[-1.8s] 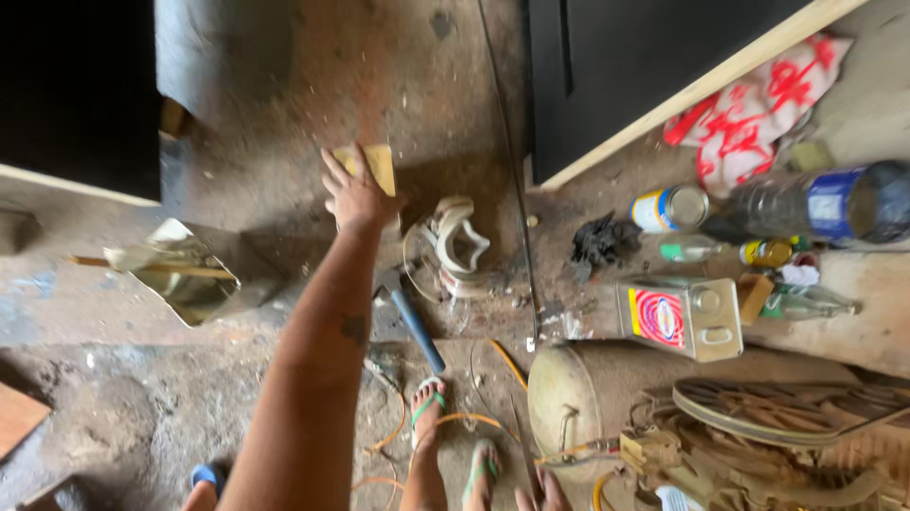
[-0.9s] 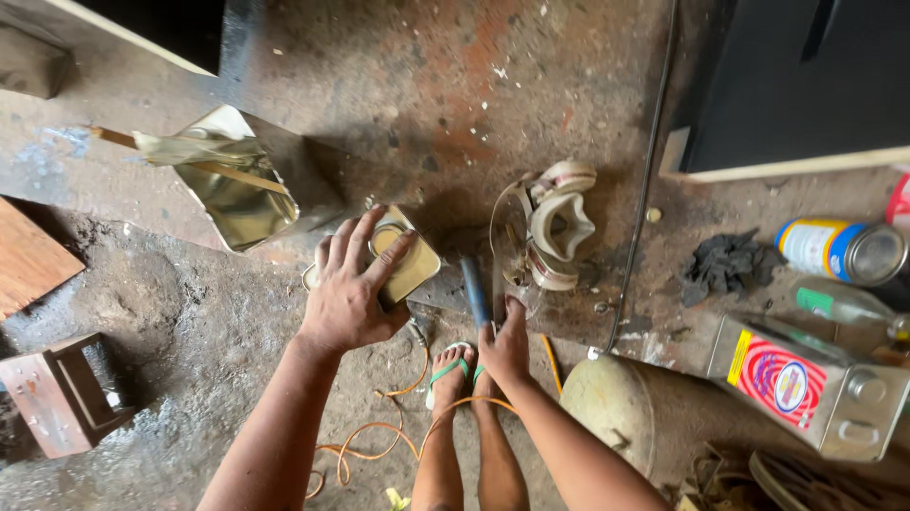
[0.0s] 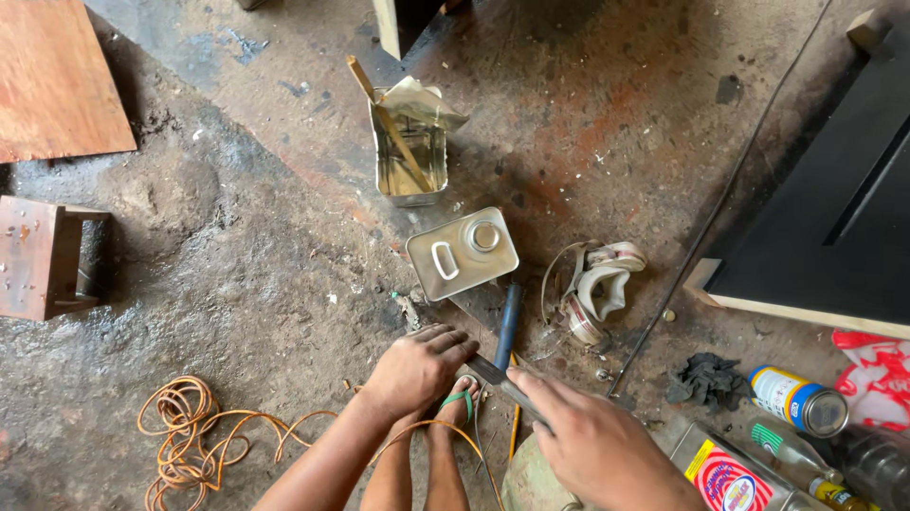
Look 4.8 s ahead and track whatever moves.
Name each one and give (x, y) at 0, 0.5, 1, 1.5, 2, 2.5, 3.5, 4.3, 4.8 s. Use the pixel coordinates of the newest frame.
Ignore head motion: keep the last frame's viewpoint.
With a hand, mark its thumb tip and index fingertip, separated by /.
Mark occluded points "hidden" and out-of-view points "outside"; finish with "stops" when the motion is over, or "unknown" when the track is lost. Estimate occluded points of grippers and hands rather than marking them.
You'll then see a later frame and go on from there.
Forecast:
large knife with gray handle: (509, 387) (398, 224) (454, 256) (442, 240) (418, 232) (397, 273) (362, 340) (381, 353) (406, 343)
claw hammer with blue handle: (509, 321) (522, 328) (544, 338) (586, 344) (283, 398) (351, 341) (625, 402) (665, 406) (665, 406)
rectangular tin with pink and yellow swirl label: (739, 483) (739, 483) (739, 483) (739, 483) (739, 483) (739, 483) (739, 483) outside (768, 503)
left hand: (456, 370)/(472, 340) (429, 239)/(426, 221) (432, 256)/(443, 228) (419, 256)/(422, 230) (412, 252)/(413, 230) (426, 272)/(420, 246) (394, 342)/(387, 328) (419, 358)/(418, 344) (440, 360)/(433, 348)
right hand: (535, 426)/(516, 361) (507, 326)/(537, 304) (537, 330)/(537, 332) (586, 350)/(614, 303) (491, 327)/(498, 252) (488, 333)/(493, 278) (577, 384)/(590, 390) outside (737, 504)/outside

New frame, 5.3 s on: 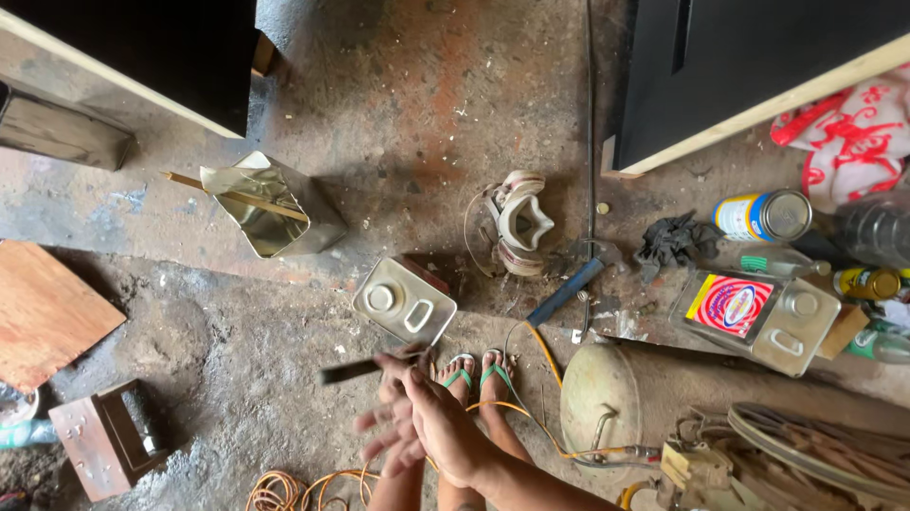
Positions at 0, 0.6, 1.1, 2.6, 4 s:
gold rectangular tin with red label: (408, 301) (429, 326) (468, 330) (452, 314) (447, 318)
large knife with gray handle: (373, 365) (457, 419) (545, 385) (593, 335) (565, 324)
left hand: (404, 432)/(389, 420) (467, 375)/(468, 338) (488, 365)/(448, 298) (508, 352)/(461, 282) (499, 357)/(471, 300)
right hand: (414, 367)/(376, 354) (446, 439)/(441, 384) (556, 423)/(557, 371) (577, 333)/(584, 340) (558, 328)/(569, 319)

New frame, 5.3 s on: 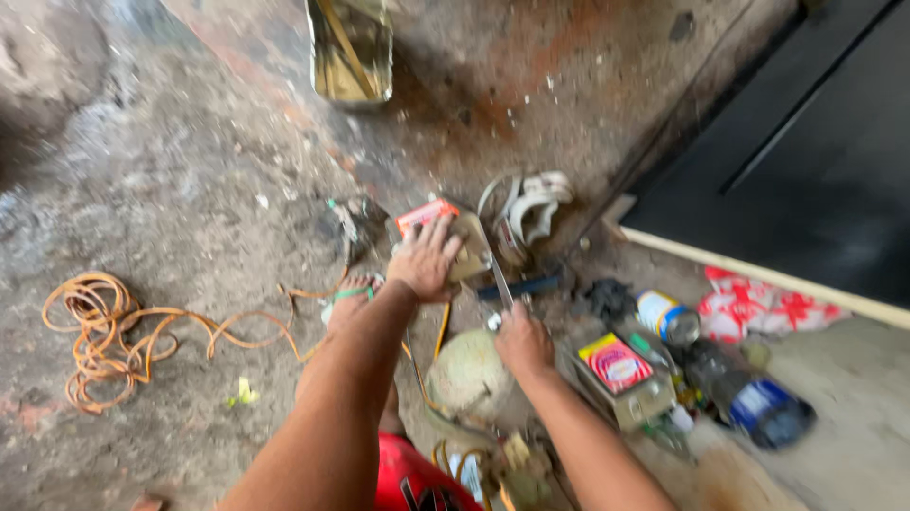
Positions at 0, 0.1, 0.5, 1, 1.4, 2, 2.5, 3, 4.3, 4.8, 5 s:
gold rectangular tin with red label: (448, 241) (444, 233) (449, 234) (445, 236) (448, 241) (453, 241) (455, 242) (456, 236) (440, 221) (456, 219) (462, 219)
large knife with gray handle: (505, 294) (505, 284) (505, 286) (502, 270) (496, 268) (482, 263) (471, 262) (470, 262) hidden (539, 157) (538, 177)
left hand: (455, 294)/(460, 233) (451, 288)/(460, 230) (454, 287)/(457, 229) (457, 284)/(457, 222) (456, 283)/(456, 228) (445, 287)/(449, 227) (436, 280)/(449, 222) (434, 270)/(448, 213) (472, 218)/(476, 213) (474, 191)/(472, 186) (476, 189)/(473, 185)
right hand: (504, 324)/(514, 320) (507, 302)/(514, 300) (504, 311)/(514, 309) (505, 286)/(514, 286) (497, 286)/(504, 285) (484, 268)/(489, 271) (472, 271)/(477, 272) (470, 265)/(472, 278) (539, 277)/(534, 271) (662, 264)/(671, 242) (526, 282)/(522, 283)

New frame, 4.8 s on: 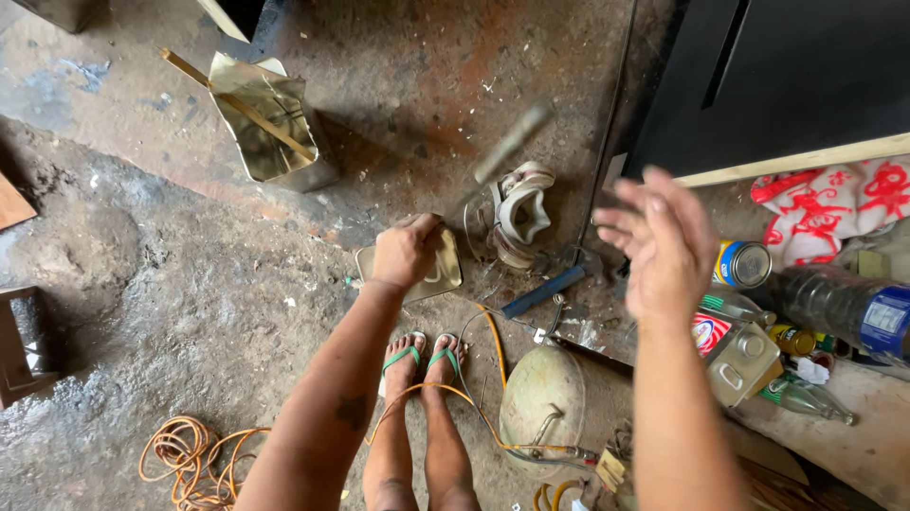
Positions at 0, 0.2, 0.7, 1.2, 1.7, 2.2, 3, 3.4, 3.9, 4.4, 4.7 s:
large knife with gray handle: (488, 168) (496, 187) (494, 174) (501, 210) (479, 212) (472, 233) (464, 205) (455, 198) (456, 179) (447, 199) (435, 210)
claw hammer with blue handle: (550, 288) (550, 288) (550, 288) (550, 288) (550, 288) (550, 288) (575, 295) (613, 282) (508, 265) (510, 249) (574, 316)
left hand: (443, 230)/(440, 225) (442, 227)/(438, 224) (437, 220)/(437, 218) (439, 248)/(441, 211) (423, 247)/(410, 225) (428, 226)/(438, 209) (431, 230)/(434, 225) (429, 217)/(429, 215) (423, 202)/(426, 198) (418, 216)/(425, 204) (418, 223)/(421, 210)
right hand: (649, 211)/(650, 184) (562, 287)/(559, 290) (529, 236)/(542, 229) (470, 217)/(485, 201) (441, 224)/(452, 206) (443, 256)/(443, 205) (567, 289)/(576, 292) (594, 311)/(631, 272) (512, 286)/(528, 226) (528, 294)/(549, 230) (560, 316)/(590, 292)

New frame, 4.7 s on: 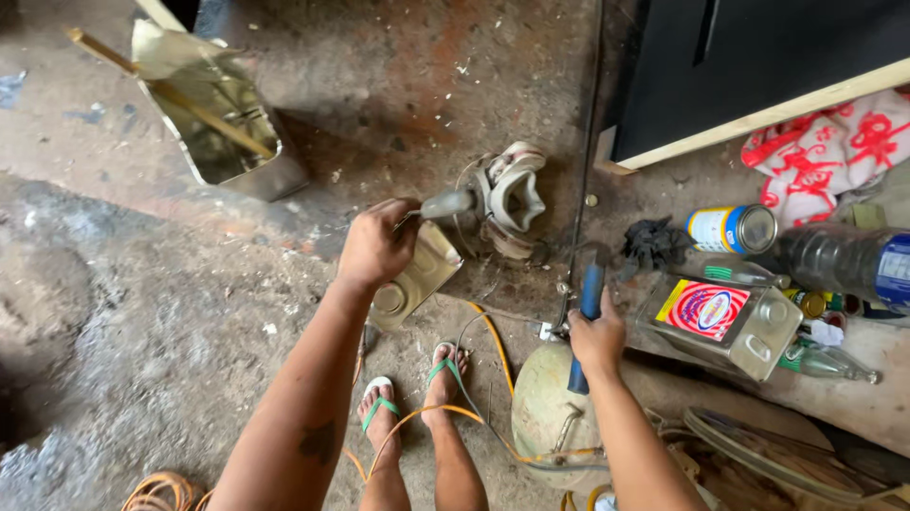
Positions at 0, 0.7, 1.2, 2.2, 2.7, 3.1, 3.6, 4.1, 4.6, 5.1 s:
gold rectangular tin with red label: (417, 273) (421, 252) (413, 256) (361, 233) (352, 241) (359, 249) (360, 259) (362, 251) (367, 246) (391, 240)
large knife with gray handle: (434, 207) (450, 211) (521, 244) (478, 188) (501, 179) (484, 191) (481, 218) (476, 215) (486, 216) (496, 220)
left hand: (416, 223)/(419, 209) (447, 297)/(379, 227) (426, 247)/(397, 202) (357, 203)/(339, 177) (347, 218)/(326, 189) (362, 219)/(340, 193) (343, 206)/(326, 195) (330, 199)/(345, 212) (331, 196)/(344, 203) (355, 196)/(362, 197)
right hand: (572, 313)/(601, 286) (563, 292)/(630, 227) (580, 279)/(552, 232) (458, 193)/(437, 156) (488, 194)/(466, 160) (472, 195)/(451, 163) (455, 207)/(437, 176) (458, 214)/(440, 186) (459, 219)/(442, 192) (441, 239)/(426, 214)

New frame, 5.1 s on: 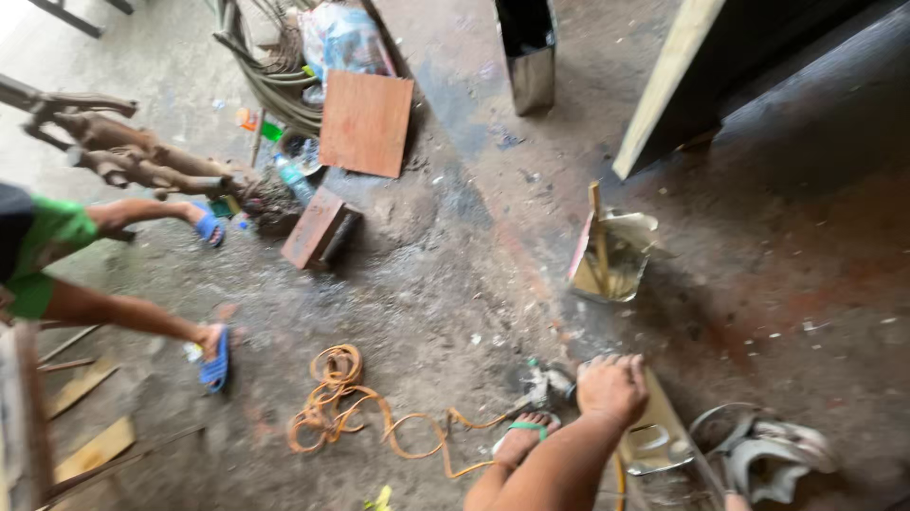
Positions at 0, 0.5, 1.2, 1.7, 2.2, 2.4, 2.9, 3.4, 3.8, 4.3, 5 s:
gold rectangular tin with red label: (647, 423) (634, 452) (641, 454) (642, 459) (635, 467) (640, 460) (636, 466) (645, 451) (651, 452) (650, 454) (641, 452)
large knife with gray handle: (714, 480) outside outside (685, 507) outside (674, 503) outside outside outside outside outside
left hand: (637, 362)/(636, 364) (630, 388)/(624, 395) (632, 387)/(624, 397) (630, 388)/(625, 398) (621, 399)/(615, 405) (623, 394)/(619, 398) (640, 403)/(624, 401) (671, 396)/(653, 395) (677, 395)/(660, 396) (678, 395)/(663, 396) (671, 396)/(660, 392)
right hand: (667, 452)/(668, 420) outside outside outside outside outside outside outside outside (761, 509)/(749, 503) outside/(723, 507)

